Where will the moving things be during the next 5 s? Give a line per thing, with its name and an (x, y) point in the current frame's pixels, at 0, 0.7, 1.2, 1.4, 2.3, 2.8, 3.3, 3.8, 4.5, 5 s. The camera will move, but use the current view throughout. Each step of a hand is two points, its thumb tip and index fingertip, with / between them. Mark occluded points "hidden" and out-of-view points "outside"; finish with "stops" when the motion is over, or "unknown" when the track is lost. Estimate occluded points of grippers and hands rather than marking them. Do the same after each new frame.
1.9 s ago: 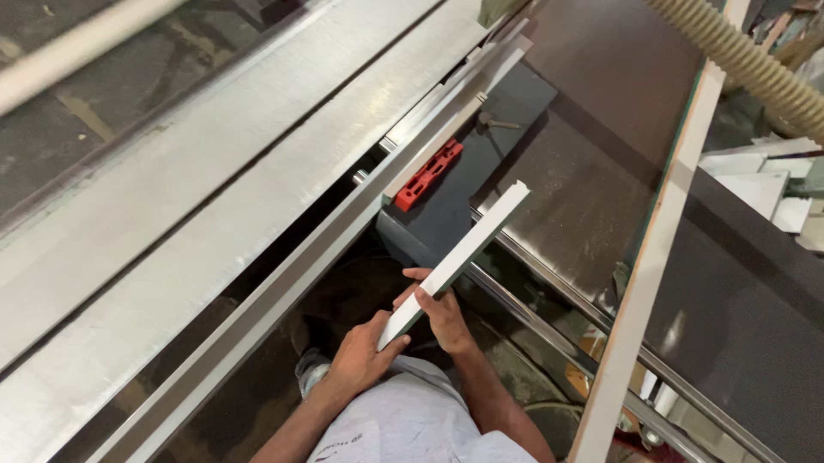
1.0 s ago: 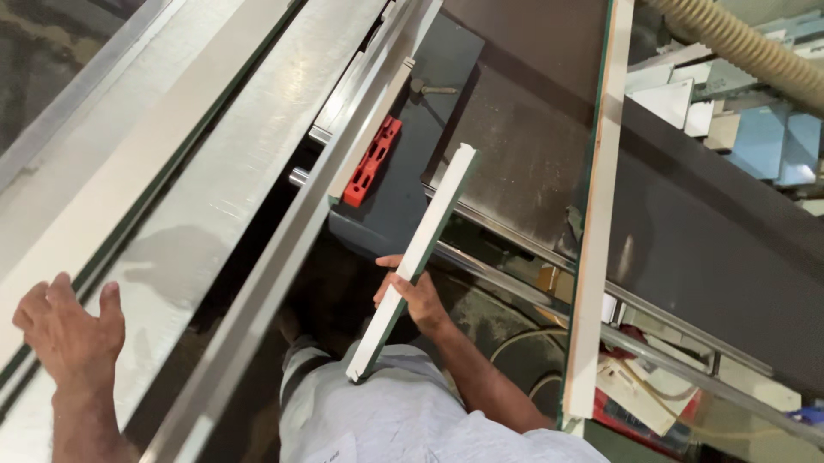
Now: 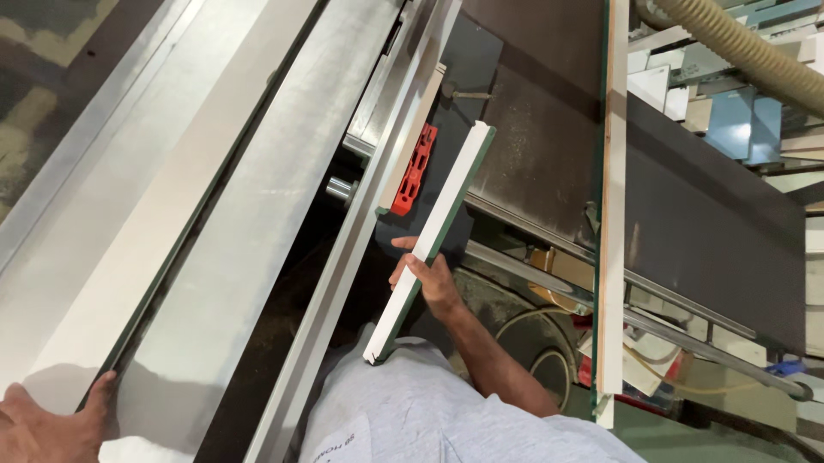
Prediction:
short white push stick with green edge: (429, 242) (430, 238) (426, 235) (421, 229) (411, 228) (439, 208) (459, 222) (417, 170) (344, 243) (324, 247)
long beige laminated board: (161, 219) (257, 265) (304, 261) (309, 258) (335, 208) (343, 140) (358, 118) stops
left hand: (106, 384)/(20, 410) (181, 375)/(154, 383) (230, 383)/(220, 390) (237, 384)/(230, 385) (275, 304)/(274, 308) (319, 151)/(319, 157) (323, 122)/(315, 119) (405, 307)/(388, 296) (312, 348)/(291, 331) (296, 352)/(274, 336)
right hand: (409, 254)/(394, 242) (412, 253)/(397, 239) (409, 247)/(392, 234) (403, 245)/(386, 232) (398, 248)/(376, 238) (427, 224)/(403, 217) (452, 220)/(428, 216) (435, 195)/(388, 199) (446, 211)/(437, 197) (427, 206)/(436, 188)

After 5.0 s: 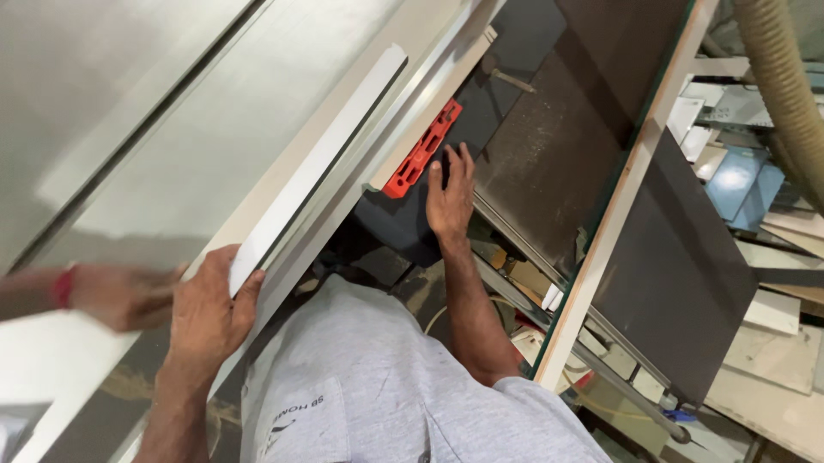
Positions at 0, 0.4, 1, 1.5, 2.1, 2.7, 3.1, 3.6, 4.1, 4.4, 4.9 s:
short white push stick with green edge: (318, 170) (318, 161) (319, 165) (346, 121) (416, 7) outside (317, 105) (399, 203) (461, 230) (462, 223) (441, 211)
long beige laminated board: (328, 116) (328, 116) (328, 116) outside outside hidden hidden hidden (697, 211) stops
left hand: (257, 272)/(237, 248) (257, 264)/(239, 243) (263, 250)/(244, 228) (298, 196)/(278, 179) (369, 70)/(351, 59) (446, 11)/outside (276, 173)/(268, 145) (334, 273)/(331, 244) (397, 295)/(390, 269) (409, 295)/(397, 273) (399, 291)/(389, 266)
right hand: (437, 164)/(449, 149) (434, 161)/(448, 146) (434, 162)/(448, 145) (437, 156)/(450, 139) (423, 152)/(434, 138) (424, 145)/(439, 134) (407, 157)/(430, 135) (449, 193)/(434, 176) (449, 235)/(441, 207) (448, 233)/(438, 206) (432, 228)/(420, 197)

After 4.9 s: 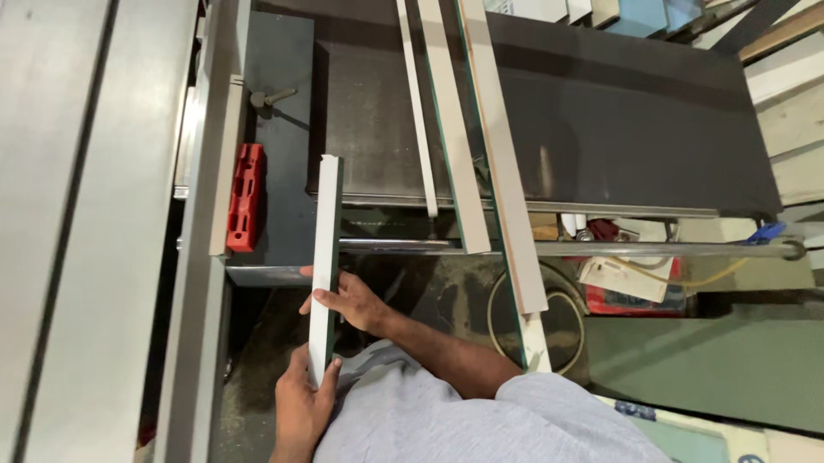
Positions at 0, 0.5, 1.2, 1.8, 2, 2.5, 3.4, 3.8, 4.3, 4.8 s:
short white push stick with green edge: (326, 270) (353, 256) (348, 264) (352, 264) (347, 264) (351, 258) (371, 265) (384, 270) (383, 279) (381, 280)
long green board with blue print: hidden hidden hidden hidden hidden hidden hidden (38, 335) (134, 285) (146, 288)
left hand: (335, 361)/(318, 345) (351, 354)/(328, 344) (349, 371)/(327, 369) (344, 374)/(321, 366) (340, 372)/(318, 364) (345, 372)/(313, 353) outside outside outside outside
right hand: (317, 293)/(301, 272) (345, 281)/(328, 258) (341, 282)/(323, 258) (361, 257)/(329, 248) (363, 254)/(326, 248) (370, 235)/(332, 240) (389, 245)/(354, 249) (403, 252)/(367, 255) (397, 261)/(367, 264) (397, 260)/(366, 262)

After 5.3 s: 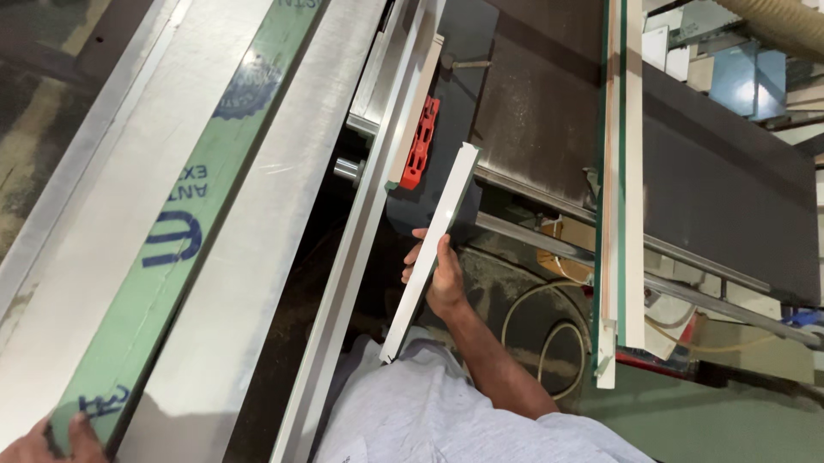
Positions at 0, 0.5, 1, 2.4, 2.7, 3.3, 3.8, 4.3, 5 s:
short white push stick with green edge: (430, 252) (429, 249) (429, 248) (418, 248) (420, 245) (437, 239) (442, 227) (415, 186) (351, 212)
long green board with blue print: (187, 212) (155, 256) (214, 340) (292, 327) (303, 296) (340, 212) (348, 194) stops
left hand: (80, 408)/(56, 408) (102, 405)/(40, 426) (179, 449)/(135, 462) (252, 400)/(251, 411) (272, 358)/(271, 364) (324, 224)/(321, 232) (403, 243)/(386, 227) (383, 325)/(360, 312) (344, 332)/(318, 329)
right hand: (450, 236)/(416, 233) (447, 235)/(413, 233) (450, 230)/(415, 227) (439, 231)/(402, 229) (449, 225)/(403, 222) (464, 218)/(415, 217) (466, 208)/(424, 204) (435, 205)/(390, 179) (459, 195)/(455, 180)

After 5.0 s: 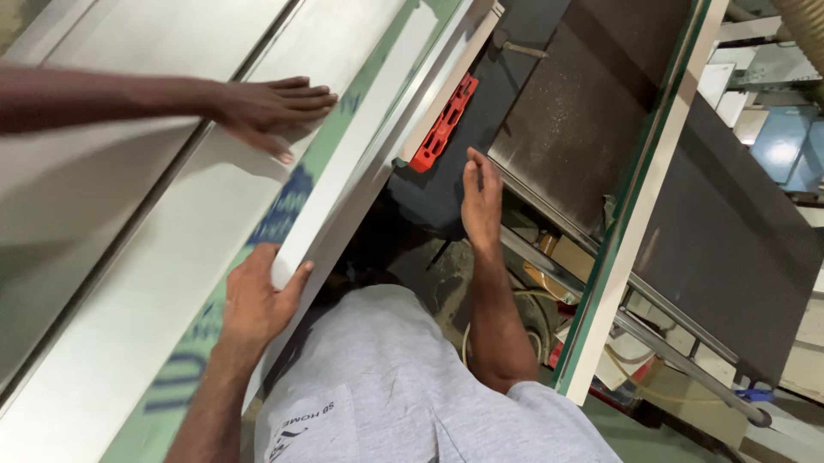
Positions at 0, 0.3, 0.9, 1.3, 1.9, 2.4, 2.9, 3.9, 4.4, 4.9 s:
short white push stick with green edge: (354, 145) (335, 158) (321, 139) (331, 145) (351, 153) (392, 78) outside (350, 189) (429, 248) (455, 229)
long green board with blue print: (296, 193) (296, 193) (296, 193) (296, 193) outside outside outside (636, 79) (709, 204) (709, 204)
left hand: (312, 266)/(286, 256) (297, 276)/(269, 271) (289, 266)/(259, 262) (301, 252)/(272, 244) (318, 228)/(294, 204) (358, 144)/(338, 126) (418, 54)/(396, 48) (312, 275)/(298, 245) (367, 312)/(363, 280) (400, 299)/(391, 263)
right hand: (470, 165)/(468, 151) (459, 161)/(466, 150) (456, 157)/(468, 143) (460, 156)/(471, 143) (460, 156)/(469, 142) (459, 154)/(470, 142) (459, 160)/(467, 152) (447, 166)/(463, 151) (460, 237)/(442, 216) (456, 222)/(452, 201)

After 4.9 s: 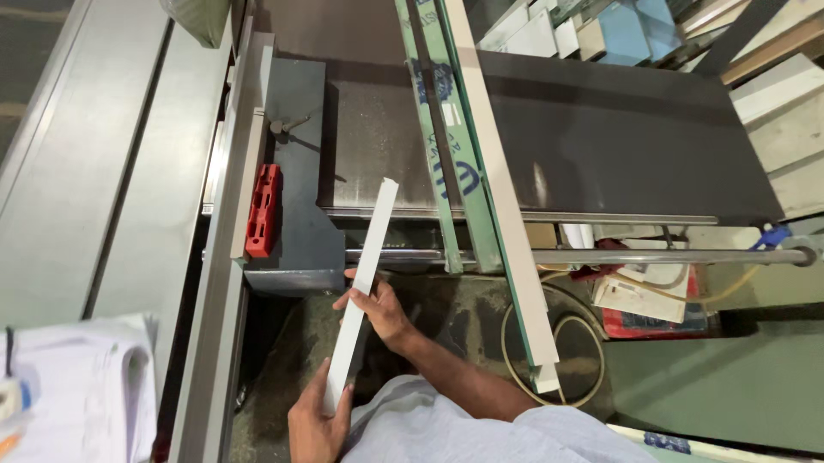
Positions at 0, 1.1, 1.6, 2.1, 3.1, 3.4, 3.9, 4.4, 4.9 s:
short white push stick with green edge: (360, 293) (369, 294) (354, 281) (337, 282) (341, 287) (336, 296) stops
left hand: (348, 386)/(324, 358) (360, 402)/(339, 373) (363, 390)/(334, 368) (359, 386)/(335, 369) (354, 390)/(320, 367) (350, 395)/(316, 375) stops
right hand: (352, 290)/(346, 272) (364, 300)/(351, 284) (350, 292)/(336, 277) (336, 298)/(320, 286) (341, 301)/(322, 289) (335, 309)/(316, 298) (338, 316)/(319, 305) (329, 317)/(310, 308) (329, 315)/(310, 306)

